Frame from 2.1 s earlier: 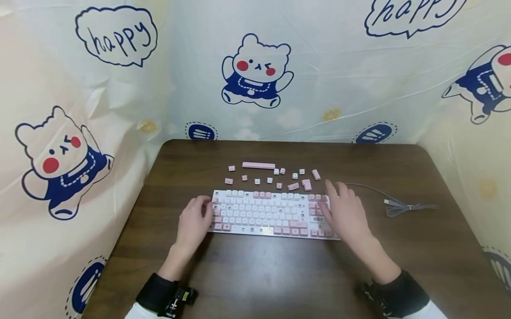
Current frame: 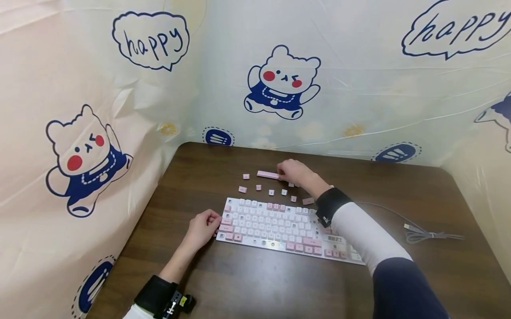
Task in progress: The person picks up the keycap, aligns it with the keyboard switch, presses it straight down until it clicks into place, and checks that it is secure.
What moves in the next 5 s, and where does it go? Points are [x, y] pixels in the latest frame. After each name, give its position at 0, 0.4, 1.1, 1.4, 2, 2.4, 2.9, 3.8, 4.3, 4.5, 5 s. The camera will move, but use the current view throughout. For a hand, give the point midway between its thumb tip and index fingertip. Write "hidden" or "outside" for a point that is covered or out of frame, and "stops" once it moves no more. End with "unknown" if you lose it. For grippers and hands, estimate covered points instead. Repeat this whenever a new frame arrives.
long pink spacebar keycap: [273, 175] [273, 175] [272, 176] [271, 184] [268, 201] [266, 214] [264, 227] [260, 234] [261, 236] [262, 239] [262, 242]
left hand: [213, 220] [213, 221] [213, 220] [213, 220] [212, 219] [212, 219] [212, 219] [240, 233] [240, 235] [241, 238] [240, 240]
right hand: [271, 178] [272, 178] [271, 180] [272, 186] [270, 204] [269, 215] [267, 227] [265, 234] [268, 238] [269, 240] [268, 244]

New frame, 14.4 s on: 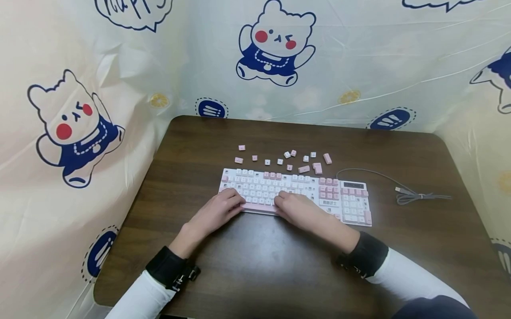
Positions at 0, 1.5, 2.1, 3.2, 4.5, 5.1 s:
left hand: [237, 208] [239, 210] [237, 207] [212, 188] stops
right hand: [268, 210] [268, 211] [267, 211] [295, 208] [320, 159] [319, 160]

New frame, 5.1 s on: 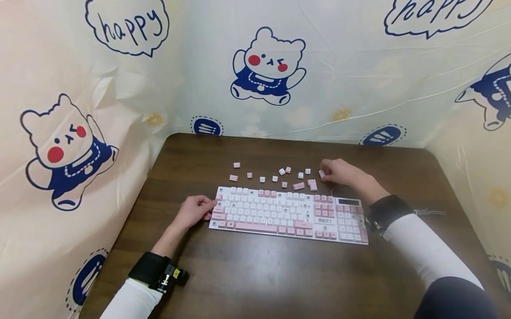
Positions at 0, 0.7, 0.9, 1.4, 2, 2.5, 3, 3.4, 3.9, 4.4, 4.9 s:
pink oblong keycap: [323, 175] [338, 185] [345, 195] [362, 213] [365, 220] stops
right hand: [313, 175] [328, 186] [334, 195] [352, 214] [354, 220] stops

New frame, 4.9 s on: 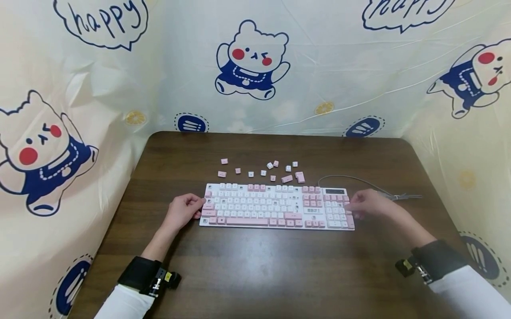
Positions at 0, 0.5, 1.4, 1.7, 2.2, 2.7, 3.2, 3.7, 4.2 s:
right hand: [341, 209] [342, 210] [341, 210] [343, 208] [347, 198] [329, 185] [309, 173] [291, 165] [287, 165]

